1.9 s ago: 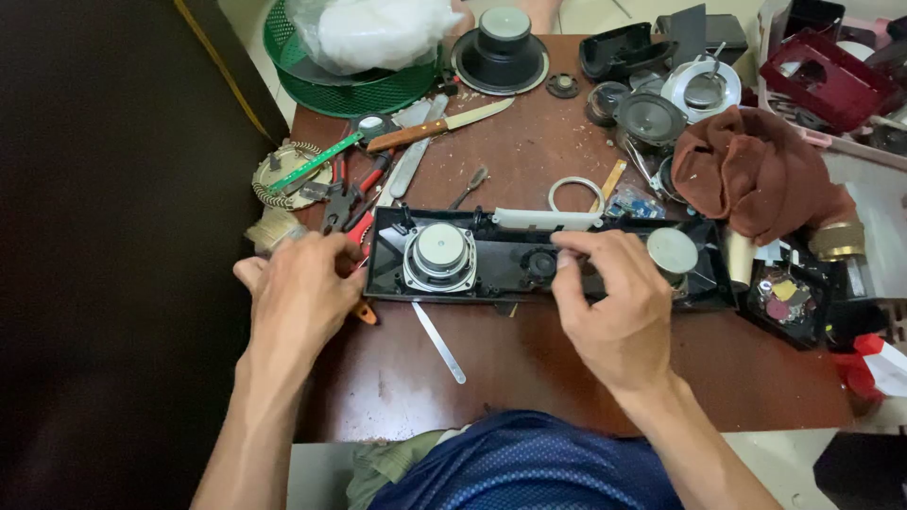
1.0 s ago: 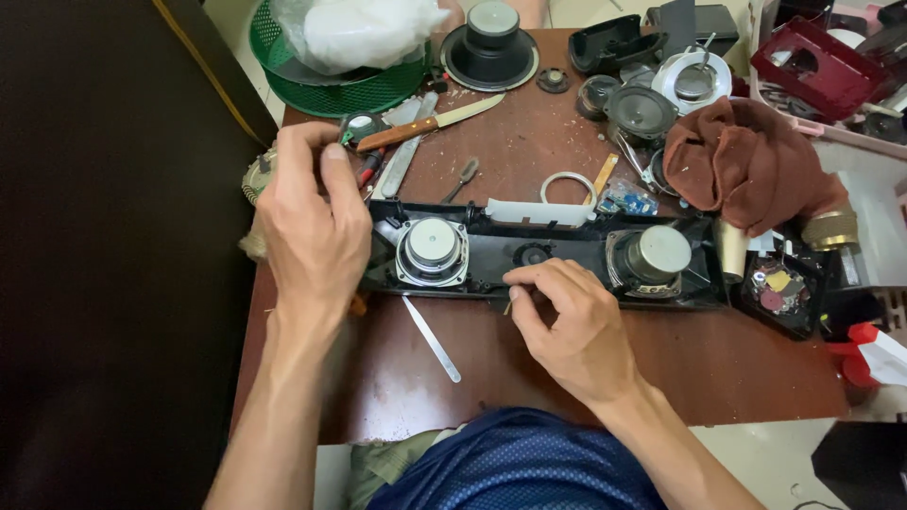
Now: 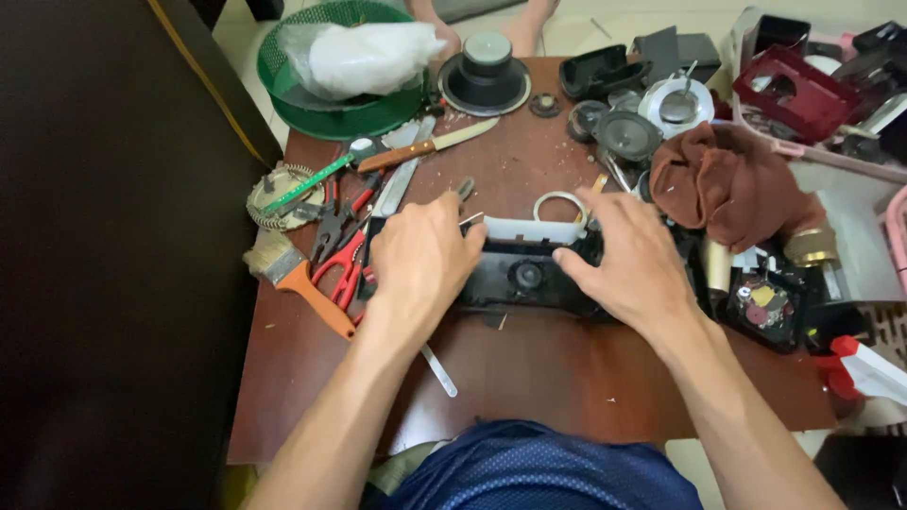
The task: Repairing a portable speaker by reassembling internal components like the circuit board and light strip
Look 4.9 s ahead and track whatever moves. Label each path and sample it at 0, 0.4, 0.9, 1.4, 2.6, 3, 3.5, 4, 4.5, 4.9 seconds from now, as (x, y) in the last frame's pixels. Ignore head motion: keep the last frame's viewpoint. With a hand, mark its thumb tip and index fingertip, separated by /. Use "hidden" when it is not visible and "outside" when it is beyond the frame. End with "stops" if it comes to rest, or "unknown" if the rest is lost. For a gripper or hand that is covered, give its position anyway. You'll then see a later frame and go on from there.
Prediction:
black speaker housing with drivers: (531, 276) (529, 269) (514, 228) (530, 253) (533, 260) stops
white plastic light diffuser strip: (531, 229) (528, 226) (521, 186) (518, 200) stops
small red-handled screwdriver: (468, 221) (470, 201) (456, 166) (500, 294) (501, 211) (500, 211) (511, 207) stops
left hand: (476, 232)/(451, 223) (469, 214)/(454, 219) (460, 162)/(455, 164) (534, 195)/(526, 219) (529, 203)/(517, 218) (534, 205)/(517, 216) (535, 206)/(514, 216) (530, 204)/(504, 213) (534, 203)/(507, 211) (527, 206)/(504, 210)
right hand: (562, 255)/(581, 193) (564, 238)/(558, 222) (550, 210)/(553, 193) (552, 229)/(548, 205) (557, 235)/(559, 216) stops

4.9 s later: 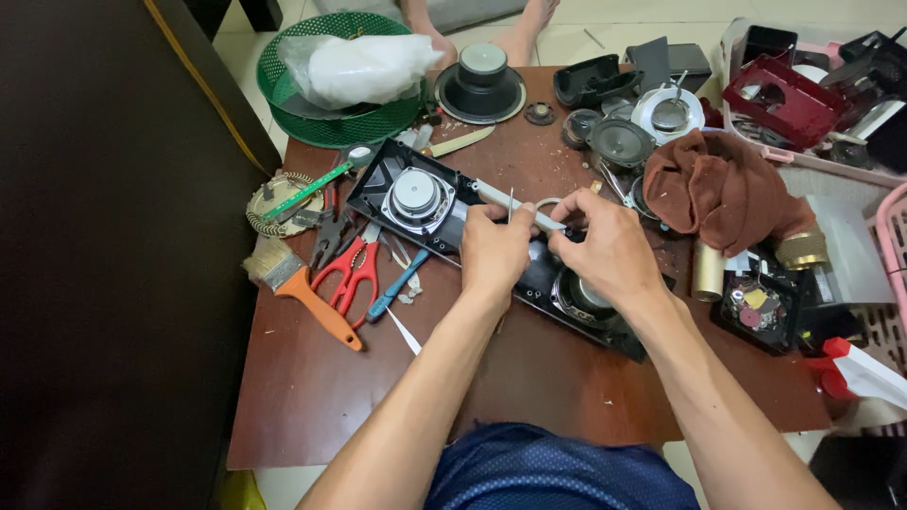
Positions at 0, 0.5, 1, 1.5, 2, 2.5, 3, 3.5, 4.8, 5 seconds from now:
black speaker housing with drivers: (536, 265) (537, 264) (539, 263) (530, 265) (528, 264) (503, 250) stops
narrow green circuit board strip: (595, 186) (595, 186) (595, 186) (581, 211) (598, 155) (548, 172) (534, 222) (530, 219) (519, 216) (519, 217)
small red-handled screwdriver: (510, 207) (511, 206) (512, 206) (499, 224) (497, 226) (487, 300) (462, 280) (448, 272) (468, 184) (469, 185)
left hand: (524, 209)/(502, 213) (527, 206)/(503, 212) (535, 202)/(512, 213) (524, 215)/(505, 233) (523, 222)/(506, 236) (514, 213)/(512, 208) (474, 198)/(477, 191) (473, 194)/(475, 186) (467, 195)/(456, 192) (472, 201)/(460, 195)
right hand: (552, 236)/(556, 219) (551, 234)/(554, 216) (583, 229)/(586, 214) (587, 192)/(591, 191) (609, 145)/(614, 153) (570, 195)/(556, 170) (594, 226)/(581, 206) (581, 255)/(584, 245) (572, 244)/(576, 255) (569, 245)/(573, 254)

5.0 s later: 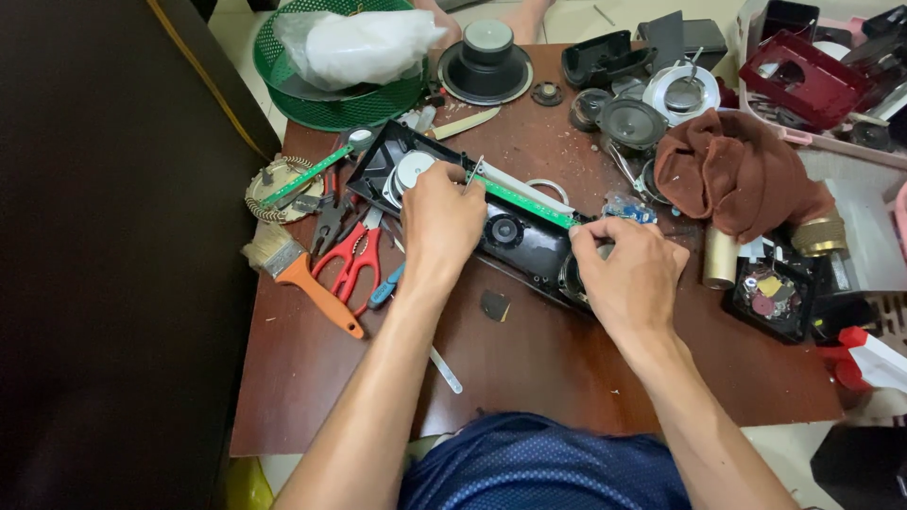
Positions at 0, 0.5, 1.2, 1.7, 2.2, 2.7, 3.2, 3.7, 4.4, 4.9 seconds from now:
black speaker housing with drivers: (506, 237) (497, 236) (516, 241) (530, 251) stops
white plastic light diffuser strip: (523, 188) (523, 188) (523, 188) (536, 207) (554, 189) (561, 197) (558, 196) (552, 190) (589, 160) (561, 176)
narrow green circuit board strip: (526, 204) (499, 228) (450, 283) (466, 331) (500, 392) (503, 378) stops
small red-handled screwdriver: (473, 170) (405, 211) (417, 219) (476, 229) (518, 312) (508, 220) (501, 182) (497, 156) (527, 167) (514, 163)
left hand: (476, 187)/(464, 180) (437, 217)/(425, 203) (441, 227)/(449, 213) (473, 248)/(488, 229) (510, 326)/(506, 313) (514, 236)/(512, 231) (512, 205)/(506, 182) (490, 177)/(506, 185) (557, 187)/(553, 189) (513, 177)/(517, 179)
right hand: (578, 233)/(581, 243) (572, 246)/(606, 220) (595, 245)/(584, 209) (587, 221)/(577, 197) (598, 208)/(596, 191) (606, 212)/(596, 201) (610, 209)/(600, 203) (594, 196)/(593, 173) (533, 235)/(540, 227) (639, 187)/(620, 160)

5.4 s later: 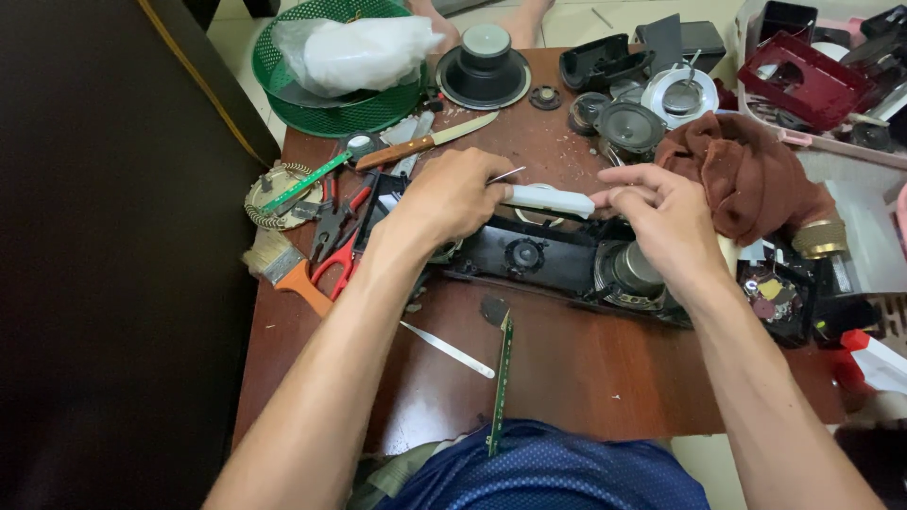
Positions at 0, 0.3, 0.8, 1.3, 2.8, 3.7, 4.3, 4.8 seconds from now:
small red-handled screwdriver: (503, 176) (509, 172) (487, 164) (480, 153) (486, 155) (498, 172) (493, 174) (487, 174)
left hand: (501, 187)/(517, 188) (510, 186)/(521, 190) (494, 181)/(510, 177) (492, 180)/(506, 166) (489, 180)/(505, 176) (485, 187)/(497, 196) (485, 189)/(492, 192) (479, 181)/(495, 181)
right hand: (611, 199)/(593, 175) (612, 197)/(597, 173) (593, 212)/(586, 193) (588, 206)/(586, 191) (596, 213)/(590, 197) (588, 214)/(585, 199) (587, 217)/(579, 202) (581, 216)/(571, 197)

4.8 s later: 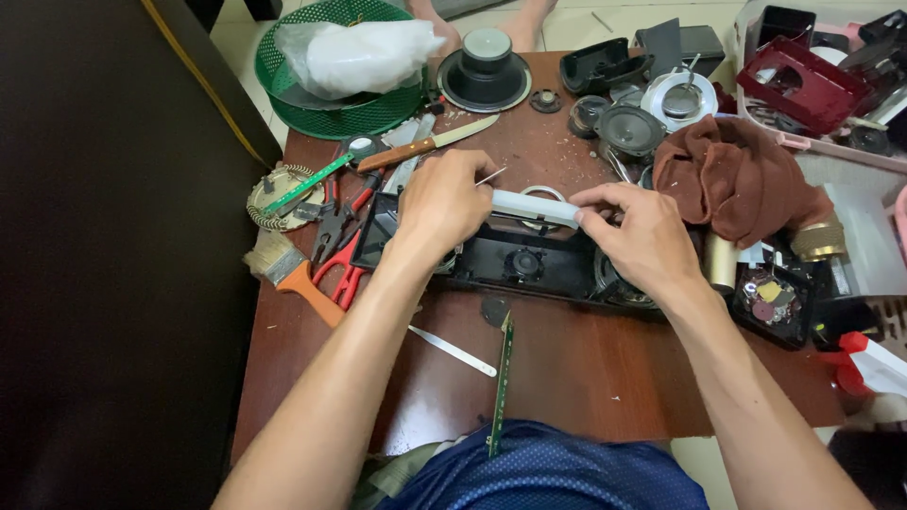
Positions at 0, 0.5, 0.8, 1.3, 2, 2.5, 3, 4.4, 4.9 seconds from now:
white plastic light diffuser strip: (534, 208) (538, 215) (536, 218) (537, 221) (560, 171) (568, 211) (560, 217) (558, 218) (538, 245)
small red-handled screwdriver: (489, 177) (489, 183) (490, 184) (492, 184) (528, 188) (525, 185) (527, 192) (518, 179) (447, 234)
left hand: (481, 184)/(497, 184) (486, 196)/(502, 193) (485, 196)/(498, 197) (488, 204)/(497, 204) (569, 214)/(542, 203) (533, 208)/(548, 203) (523, 203)/(537, 202) (516, 192)/(529, 183) (466, 243)/(474, 207)
right hand: (582, 219)/(572, 200) (586, 227)/(576, 211) (582, 231)/(576, 214) (584, 229)/(573, 220) (542, 238)/(547, 232) (601, 208)/(595, 184) (604, 222)/(593, 202) (590, 232)/(588, 219) (604, 261)/(598, 244)

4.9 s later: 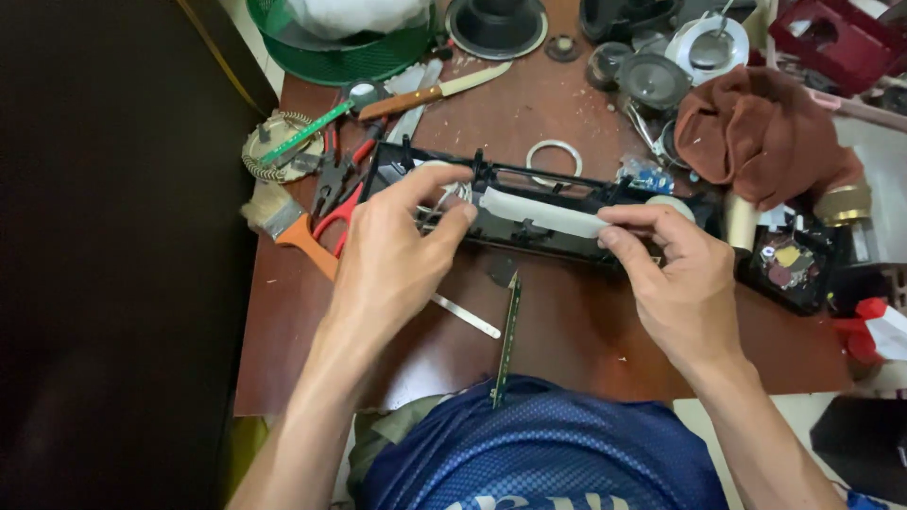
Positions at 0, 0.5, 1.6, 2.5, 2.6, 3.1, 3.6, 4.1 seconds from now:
black speaker housing with drivers: (539, 198) (539, 198) (539, 198) (539, 198) (539, 198) (528, 238) stops
white plastic light diffuser strip: (541, 214) (532, 235) (529, 252) (529, 253) (529, 253) (534, 264) (531, 279) (529, 274)
small red-handled screwdriver: (444, 201) (465, 220) (464, 219) (467, 221) (470, 224) (472, 239) (474, 267) (479, 265)
left hand: (465, 210)/(473, 172) (477, 233)/(490, 216) (462, 240)/(491, 239) (465, 240)/(488, 239) (465, 242)/(488, 240) (480, 258)/(489, 257) (481, 281)/(493, 271) (484, 273)/(497, 266)
right hand: (611, 230)/(606, 211) (593, 231)/(584, 215) (591, 257)/(582, 245) (595, 260)/(582, 248) (594, 261)/(581, 250) (582, 274)/(578, 272) (571, 291)/(564, 273) (571, 278)/(564, 268)

